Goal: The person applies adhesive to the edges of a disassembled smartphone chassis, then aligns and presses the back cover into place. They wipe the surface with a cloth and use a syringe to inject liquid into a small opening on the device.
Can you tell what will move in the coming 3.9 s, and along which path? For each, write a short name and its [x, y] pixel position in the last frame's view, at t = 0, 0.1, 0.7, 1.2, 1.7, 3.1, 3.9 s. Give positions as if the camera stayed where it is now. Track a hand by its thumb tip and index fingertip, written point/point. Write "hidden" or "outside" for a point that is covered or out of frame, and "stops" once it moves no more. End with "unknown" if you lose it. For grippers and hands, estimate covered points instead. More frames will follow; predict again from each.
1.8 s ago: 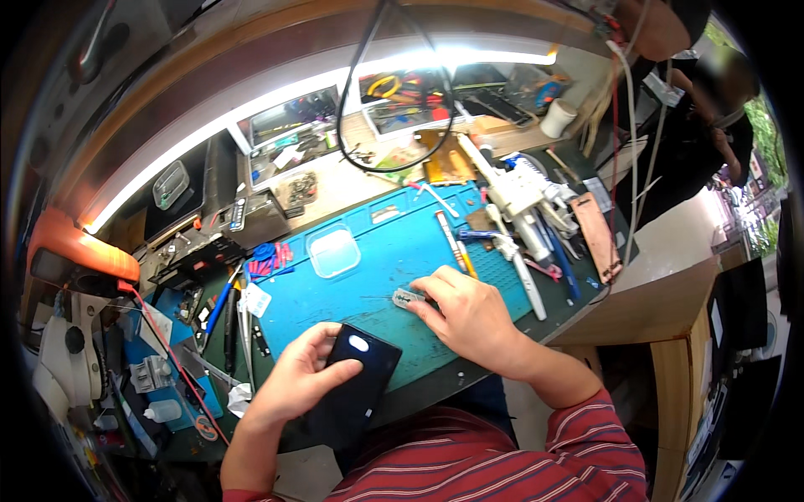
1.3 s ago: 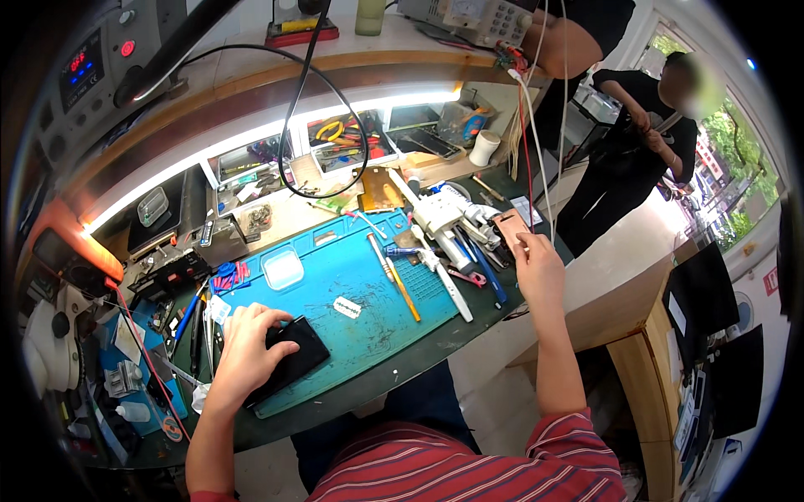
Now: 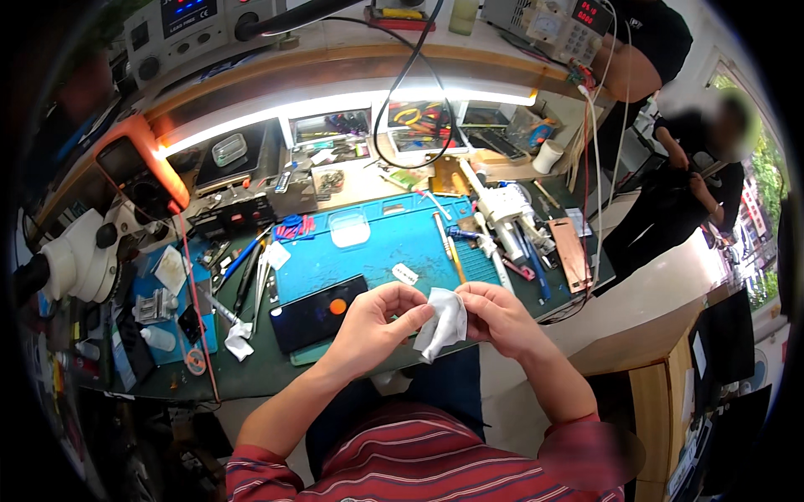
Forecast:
white cleaning cloth: [441, 323] [425, 346] [371, 383] [336, 372] [280, 394] [417, 333] [408, 269]
small translucent squeeze bottle: [158, 338] [158, 338] [158, 338] [158, 338] [216, 392] [155, 336] [155, 336]
left hand: [428, 314]/[426, 304] [411, 324]/[409, 320] [366, 402]/[365, 398] [134, 364]/[115, 347] [210, 395]/[207, 371] [186, 352]/[158, 335] [349, 314]/[345, 304]
right hand: [461, 291]/[445, 310] [446, 314]/[429, 336] [362, 395]/[355, 389] [333, 376]/[330, 375] [286, 393]/[277, 396] [426, 335]/[406, 332] [421, 287]/[414, 276]

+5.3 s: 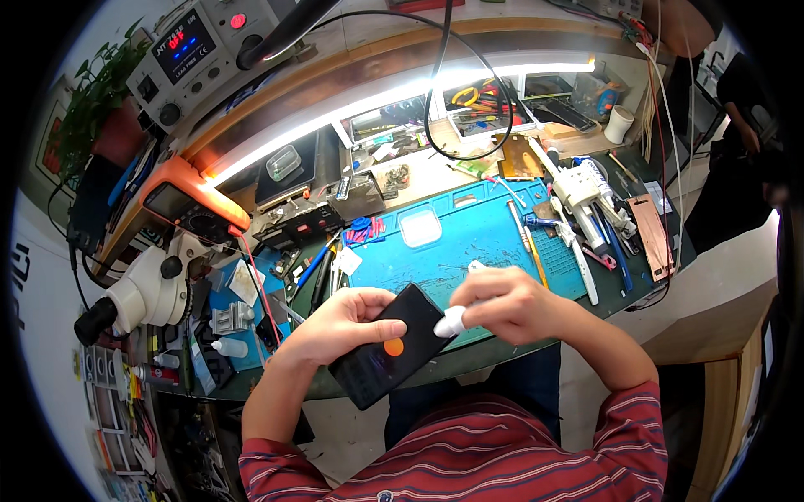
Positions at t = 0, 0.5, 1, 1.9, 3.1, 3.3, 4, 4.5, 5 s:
black smartphone: [389, 346] [394, 342] [408, 333] [417, 351] [398, 338] [414, 349] [411, 357] [419, 340] [409, 320]
white cleaning cloth: [450, 323] [464, 316] [438, 265] [447, 282] [522, 360] [478, 291] [480, 256] [445, 318] [441, 374]
left hand: [404, 329]/[413, 315] [399, 314]/[409, 303] [396, 292]/[410, 278] [406, 312]/[420, 302] [381, 300]/[400, 294] [399, 308]/[420, 303] [394, 315]/[412, 300] [400, 302]/[413, 297] [385, 292]/[401, 287]
right hand: [479, 321]/[460, 327] [484, 315]/[465, 323] [461, 275]/[435, 265] [466, 296]/[441, 284] [527, 379]/[532, 368] [495, 310]/[479, 292] [490, 275]/[474, 259] [467, 334]/[449, 327] [465, 379]/[446, 377]

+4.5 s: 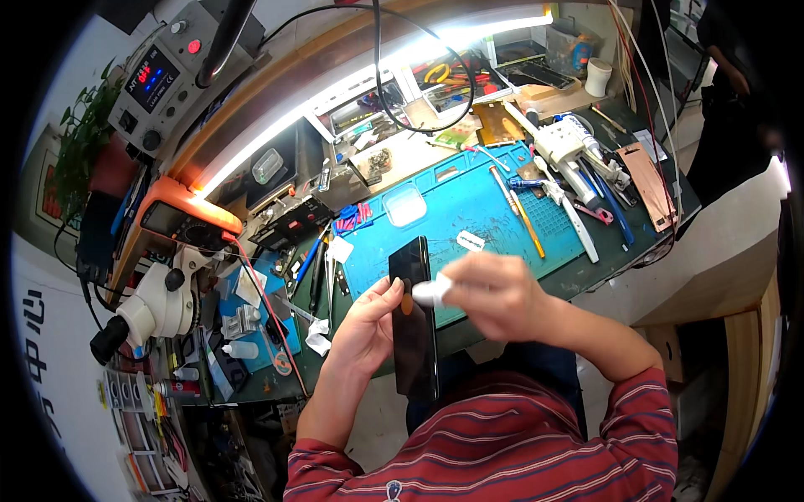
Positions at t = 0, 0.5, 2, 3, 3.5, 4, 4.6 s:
black smartphone: [413, 319] [405, 300] [398, 289] [367, 282] [428, 350] [412, 336] [415, 339]
white cleaning cloth: [431, 291] [437, 350] [428, 268] [422, 277] [417, 294] [442, 287] [444, 269]
left hand: [390, 282]/[404, 276] [378, 276]/[394, 268] [389, 294]/[402, 272] [390, 291]/[364, 270] [423, 339]/[436, 313] [404, 325]/[412, 293] [400, 323]/[416, 298]
right hand: [457, 306]/[435, 300] [463, 353]/[441, 353] [446, 276]/[433, 268] [431, 291]/[414, 280] [436, 304]/[421, 304] [464, 302]/[441, 294] [465, 289]/[440, 276]

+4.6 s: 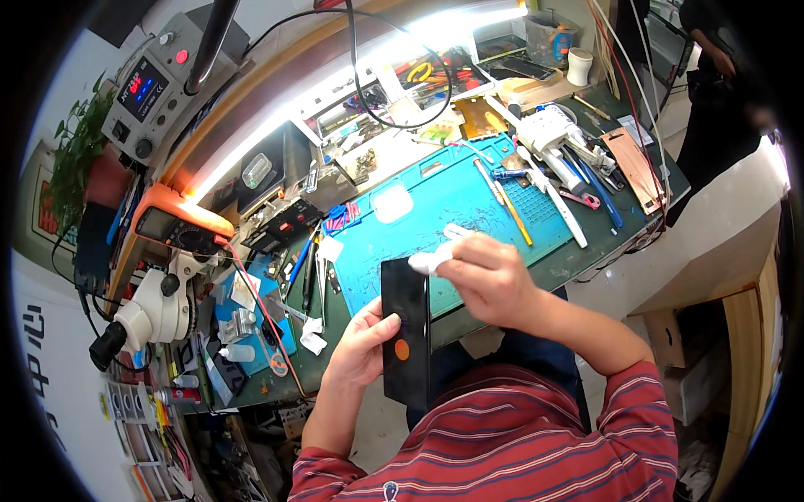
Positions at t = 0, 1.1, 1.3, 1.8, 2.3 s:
black smartphone: [406, 333] [397, 298] [396, 296] [378, 286] [365, 294]
white cleaning cloth: [430, 260] [423, 321] [439, 336] [443, 305] [478, 223]
left hand: [390, 316]/[406, 292] [379, 285]/[398, 270] [379, 283]/[399, 268] [360, 279]/[362, 264] [350, 292]/[337, 271]
right hand: [452, 279]/[426, 267] [446, 331]/[429, 327] [458, 341]/[447, 344] [460, 318]/[444, 309] [487, 242]/[480, 224]

